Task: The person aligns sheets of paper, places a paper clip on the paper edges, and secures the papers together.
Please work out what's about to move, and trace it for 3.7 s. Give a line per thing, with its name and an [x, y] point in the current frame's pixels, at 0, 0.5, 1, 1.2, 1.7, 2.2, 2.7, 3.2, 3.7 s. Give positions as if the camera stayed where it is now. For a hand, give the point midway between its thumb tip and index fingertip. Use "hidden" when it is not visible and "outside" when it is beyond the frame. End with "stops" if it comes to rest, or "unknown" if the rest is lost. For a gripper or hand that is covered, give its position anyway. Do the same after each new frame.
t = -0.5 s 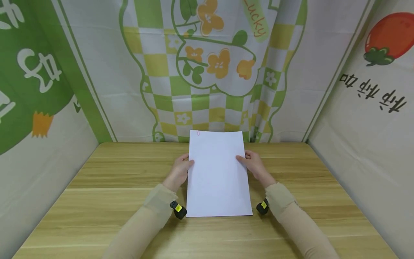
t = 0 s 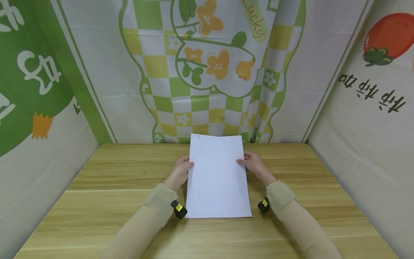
white paper stack with red clip: [218, 175] [217, 178] [217, 183] stops
right hand: [232, 157] [232, 161] [233, 162] [233, 163] [233, 164] [234, 165] stops

